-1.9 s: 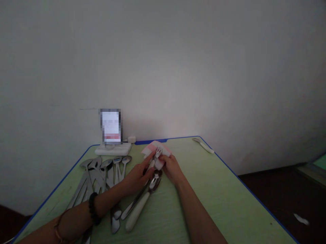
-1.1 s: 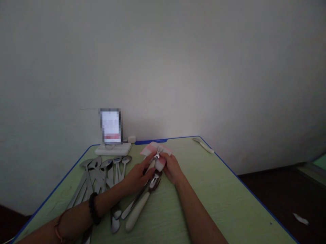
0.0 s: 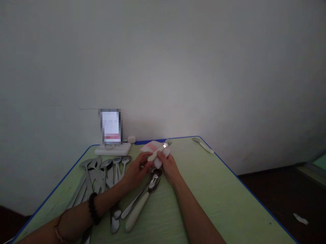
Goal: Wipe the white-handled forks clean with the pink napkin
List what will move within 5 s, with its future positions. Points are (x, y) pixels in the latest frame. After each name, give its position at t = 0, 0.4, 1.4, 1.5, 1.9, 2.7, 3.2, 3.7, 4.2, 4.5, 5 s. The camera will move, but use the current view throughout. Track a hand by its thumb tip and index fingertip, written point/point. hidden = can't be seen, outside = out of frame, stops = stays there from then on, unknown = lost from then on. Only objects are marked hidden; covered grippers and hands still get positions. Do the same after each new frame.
white-handled fork: (158, 152) (160, 150) (163, 148) (162, 148) (159, 147) (161, 148) stops
pink and white napkin: (155, 150) (154, 151) (157, 150) (155, 152) (152, 155) (153, 155) (152, 155) (152, 156) (154, 153) stops
left hand: (152, 161)/(152, 156) (152, 161)/(148, 166) (151, 160)/(148, 171) (150, 160)/(148, 169) (135, 158)/(130, 147) (137, 158)/(131, 148) (113, 177)/(109, 163) (117, 180)/(117, 165) (120, 165)/(116, 168) (122, 165)/(118, 169) (119, 159)/(117, 167)

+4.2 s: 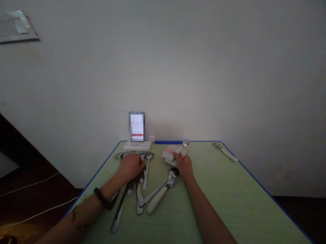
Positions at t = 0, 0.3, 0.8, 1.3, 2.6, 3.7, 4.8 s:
white-handled fork: (180, 150) (179, 150) (179, 150) (179, 150) (173, 152) stops
left hand: (143, 160)/(140, 162) (144, 160)/(141, 164) (143, 155)/(141, 161) (139, 160)/(134, 164) (167, 160)/(164, 168) (165, 156)/(163, 166) (169, 161)/(164, 170)
right hand: (174, 152)/(174, 157) (174, 152)/(174, 156) (174, 152)/(174, 157) (174, 152)/(174, 157) (172, 152)/(172, 160) (179, 151)/(175, 151) (174, 153)/(171, 151)

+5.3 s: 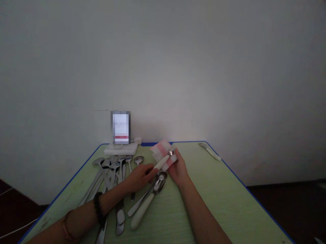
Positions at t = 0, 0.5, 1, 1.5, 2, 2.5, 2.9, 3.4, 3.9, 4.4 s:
white-handled fork: (164, 161) (160, 161) (155, 155) (156, 156) (156, 158) (157, 164) (157, 166) (159, 155) (160, 155) (164, 160)
left hand: (158, 169)/(152, 179) (156, 167)/(154, 163) (150, 160)/(148, 151) (153, 161)/(149, 159) (154, 166)/(156, 152) (156, 171)/(159, 158) (157, 171)/(160, 162) (155, 169)/(159, 158) (156, 169)/(161, 163) (156, 166)/(154, 165)
right hand: (173, 148)/(168, 148) (160, 158)/(160, 155) (178, 148)/(171, 146) (169, 150)/(166, 150) (171, 148)/(163, 147) (165, 152)/(163, 152) (171, 149)/(168, 150) (179, 147)/(170, 145) (169, 152)/(165, 148) (164, 153)/(162, 153)

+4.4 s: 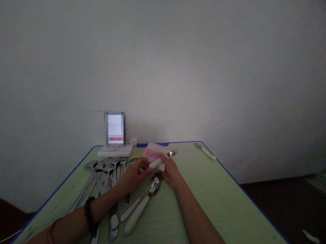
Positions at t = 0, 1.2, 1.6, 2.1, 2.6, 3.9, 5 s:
white-handled fork: (159, 161) (153, 158) (154, 156) (155, 156) (154, 156) (155, 153) (155, 159)
pink and white napkin: (155, 153) (149, 160) (151, 158) (152, 156) (152, 157) (153, 157) (155, 154)
left hand: (151, 168)/(149, 166) (153, 170)/(146, 180) (152, 169)/(147, 180) (151, 169)/(146, 178) (149, 169)/(146, 178) (151, 166)/(146, 167) (151, 170)/(149, 165)
right hand: (159, 153)/(157, 153) (153, 160)/(151, 160) (154, 161)/(153, 159) (155, 159)/(154, 157) (153, 161)/(152, 157) (152, 162)/(150, 162) (157, 155)/(157, 155)

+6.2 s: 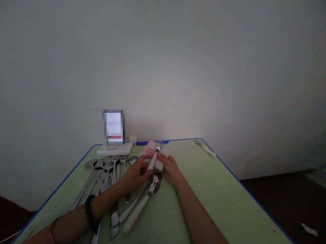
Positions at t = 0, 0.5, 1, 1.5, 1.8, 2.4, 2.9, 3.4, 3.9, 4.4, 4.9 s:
pink and white napkin: (155, 153) (155, 153) (155, 153) (155, 153) (155, 153) (155, 153) (155, 152) (159, 152) stops
left hand: (152, 169)/(153, 158) (152, 170)/(153, 158) (152, 169)/(153, 158) (152, 170)/(153, 158) (152, 170)/(153, 158) (151, 170)/(153, 158) (152, 170)/(153, 158) (151, 171)/(154, 160) (151, 171)/(154, 160) (149, 167)/(151, 155) (146, 164)/(149, 156)
right hand: (158, 152)/(157, 154) (158, 153)/(157, 153) (158, 153)/(157, 153) (158, 153)/(156, 154) (158, 153)/(157, 153) (158, 152)/(156, 153) (161, 149)/(158, 151) (166, 147)/(162, 148) (165, 147)/(161, 148) (167, 146)/(163, 146) (162, 150)/(160, 149)

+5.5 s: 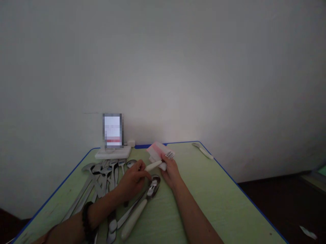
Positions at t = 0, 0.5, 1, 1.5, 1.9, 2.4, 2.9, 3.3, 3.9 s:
white-handled fork: (158, 163) (156, 166) (151, 159) (151, 161) (153, 163) (151, 168) (151, 161) stops
pink and white napkin: (159, 153) (158, 154) (161, 154) (155, 155) (156, 154) (153, 156) stops
left hand: (141, 177)/(151, 180) (151, 174)/(152, 176) (149, 169)/(149, 170) (151, 172)/(150, 177) (150, 173)/(147, 182) (153, 179)/(149, 187) (150, 170)/(148, 180) (149, 169)/(149, 179) (147, 170)/(149, 166)
right hand: (161, 152)/(160, 151) (159, 153)/(158, 152) (173, 149)/(163, 147) (163, 151)/(159, 150) (165, 149)/(160, 149) (156, 155)/(156, 152) (165, 151)/(160, 150) (158, 154)/(155, 152) (162, 152)/(158, 151)

